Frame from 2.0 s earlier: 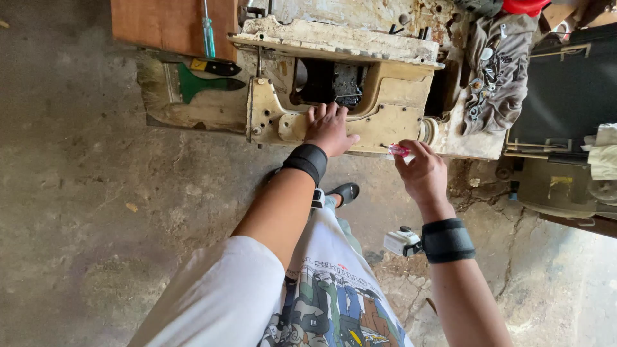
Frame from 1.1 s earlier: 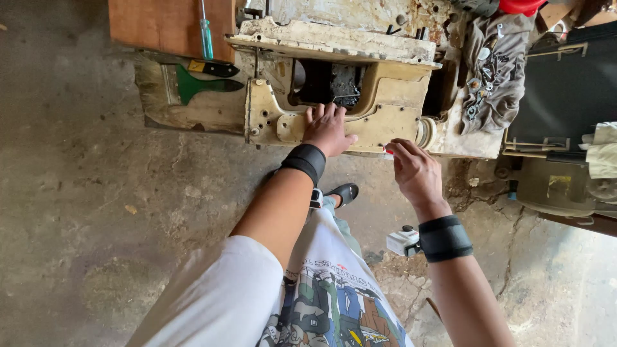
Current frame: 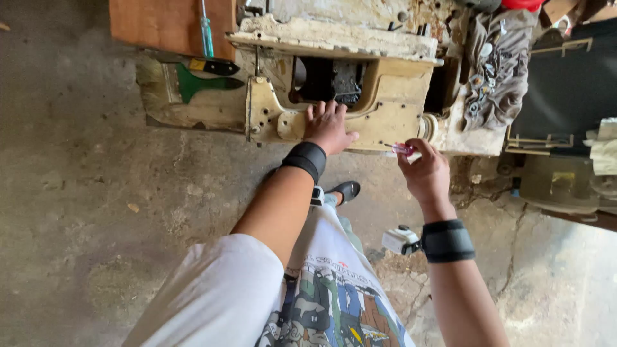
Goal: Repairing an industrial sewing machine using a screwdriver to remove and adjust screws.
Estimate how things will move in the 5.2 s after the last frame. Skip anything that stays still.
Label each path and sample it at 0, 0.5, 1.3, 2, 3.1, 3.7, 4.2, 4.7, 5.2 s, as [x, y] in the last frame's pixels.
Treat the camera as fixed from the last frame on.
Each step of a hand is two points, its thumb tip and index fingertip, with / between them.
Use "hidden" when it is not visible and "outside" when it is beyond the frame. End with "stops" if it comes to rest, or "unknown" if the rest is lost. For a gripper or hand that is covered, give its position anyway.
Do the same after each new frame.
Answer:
small screwdriver with red and clear handle: [400, 148] [395, 150] [397, 147] [403, 150] [400, 146] [394, 148] stops
right hand: [399, 150]/[407, 146] [394, 153]/[398, 144] [395, 150]/[404, 146] [400, 154]/[411, 144] [397, 150]/[405, 146] [394, 154]/[394, 145] [393, 154]/[386, 147] stops

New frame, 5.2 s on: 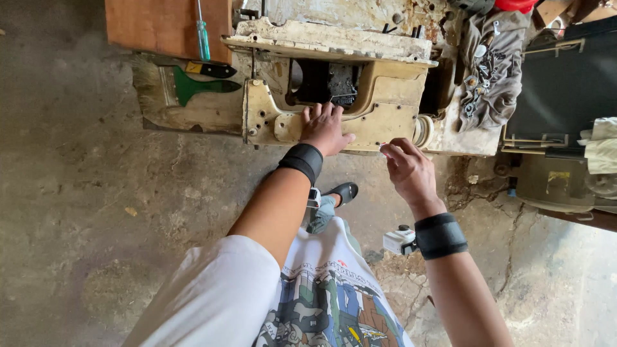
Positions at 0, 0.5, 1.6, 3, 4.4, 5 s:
right hand: [388, 156]/[383, 149] [394, 149]/[401, 142] [396, 151]/[400, 142] [383, 150]/[396, 154] [380, 149]/[388, 148] [373, 148]/[380, 139]

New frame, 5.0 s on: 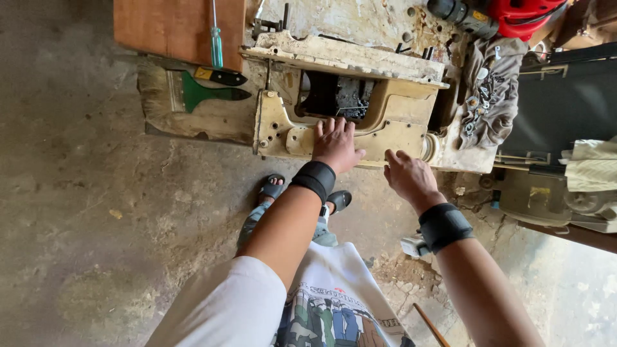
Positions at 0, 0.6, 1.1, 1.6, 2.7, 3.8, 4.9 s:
small screwdriver with red and clear handle: [389, 162] [389, 163] [388, 155] [384, 156] [377, 167] [374, 149] [341, 168]
left hand: [364, 153]/[351, 126] [362, 151]/[350, 125] [362, 148]/[350, 122] [360, 150]/[348, 124] outside outside [335, 170]/[338, 160]
right hand: [384, 167]/[390, 158] [384, 164]/[390, 160] [386, 156]/[390, 157] [383, 155]/[388, 157] [371, 164]/[377, 167] [371, 146]/[375, 150] [339, 174]/[340, 164]

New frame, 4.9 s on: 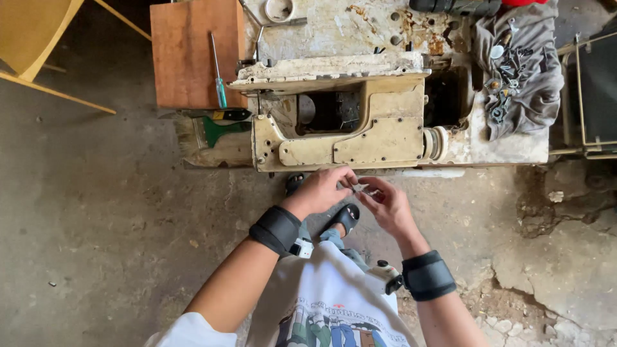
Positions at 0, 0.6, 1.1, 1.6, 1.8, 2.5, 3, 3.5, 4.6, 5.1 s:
small screwdriver with red and clear handle: [362, 188] [372, 166] [360, 158] [363, 149] [367, 160] [367, 161] [370, 161] [371, 163] [383, 159] [378, 146]
small dark screw: [349, 185] [345, 167] [288, 141] hidden hidden hidden hidden hidden hidden hidden
left hand: [349, 190]/[351, 181] [345, 173]/[346, 162] [285, 146]/[284, 139] outside outside outside [290, 3]/[284, 10] outside [324, 138]/[320, 111] [362, 145]/[359, 112]
right hand: [360, 193]/[362, 184] [365, 168]/[370, 162] [355, 155]/[359, 152] [353, 152]/[359, 150] [351, 158]/[359, 159] [356, 157]/[361, 160] [359, 155]/[363, 161] [359, 158]/[363, 163] [374, 160]/[376, 152] [373, 153]/[378, 140]

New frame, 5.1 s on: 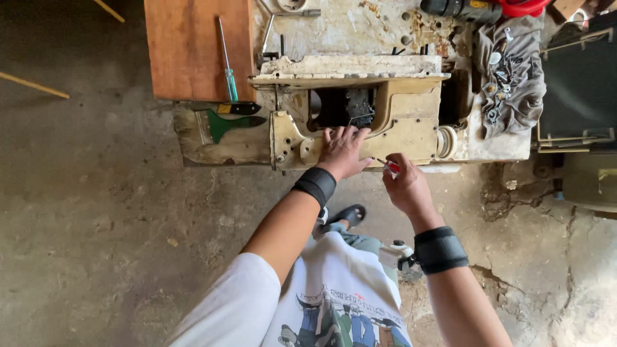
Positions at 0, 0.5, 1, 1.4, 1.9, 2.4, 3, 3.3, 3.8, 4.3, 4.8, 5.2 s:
small screwdriver with red and clear handle: [390, 167] [385, 164] stops
left hand: [371, 164]/[367, 132] [370, 165]/[369, 132] [369, 165]/[368, 132] [369, 166]/[370, 132] [370, 166]/[369, 131] [370, 166]/[369, 130] [365, 167]/[370, 130] [366, 167]/[369, 131] [367, 161]/[370, 131] [367, 161]/[369, 131] [366, 159]/[351, 134] [367, 159]/[352, 135]
right hand: [386, 173]/[390, 162] [383, 170]/[382, 158] [382, 171]/[381, 159] [383, 171]/[382, 159] [381, 168]/[386, 160] [378, 167]/[384, 160] [376, 164]/[390, 157] [378, 164]/[392, 166] [373, 169]/[386, 157] [378, 169]/[385, 162] [374, 165]/[386, 159] [375, 164]/[391, 161]

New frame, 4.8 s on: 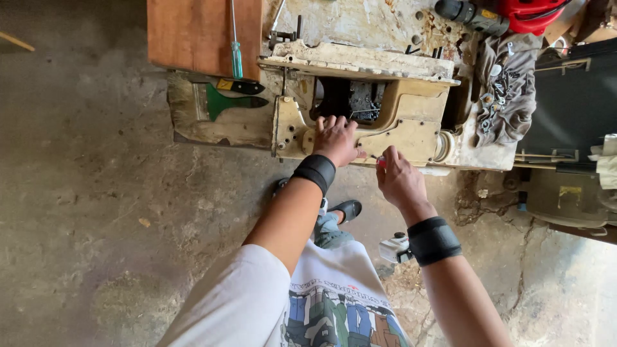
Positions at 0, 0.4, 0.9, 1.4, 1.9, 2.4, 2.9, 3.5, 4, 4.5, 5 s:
left hand: [367, 155]/[354, 128] [368, 155]/[354, 129] [369, 155]/[356, 128] [369, 155]/[355, 127] [367, 154]/[356, 127] [367, 154]/[355, 127] [368, 155]/[356, 126] [371, 156]/[378, 147] [371, 160]/[371, 156] stops
right hand: [378, 162]/[389, 157] [377, 161]/[391, 159] [384, 159]/[392, 161] [381, 165]/[389, 152] [380, 166]/[387, 159] [379, 165]/[391, 156] [382, 165]/[388, 159] stops

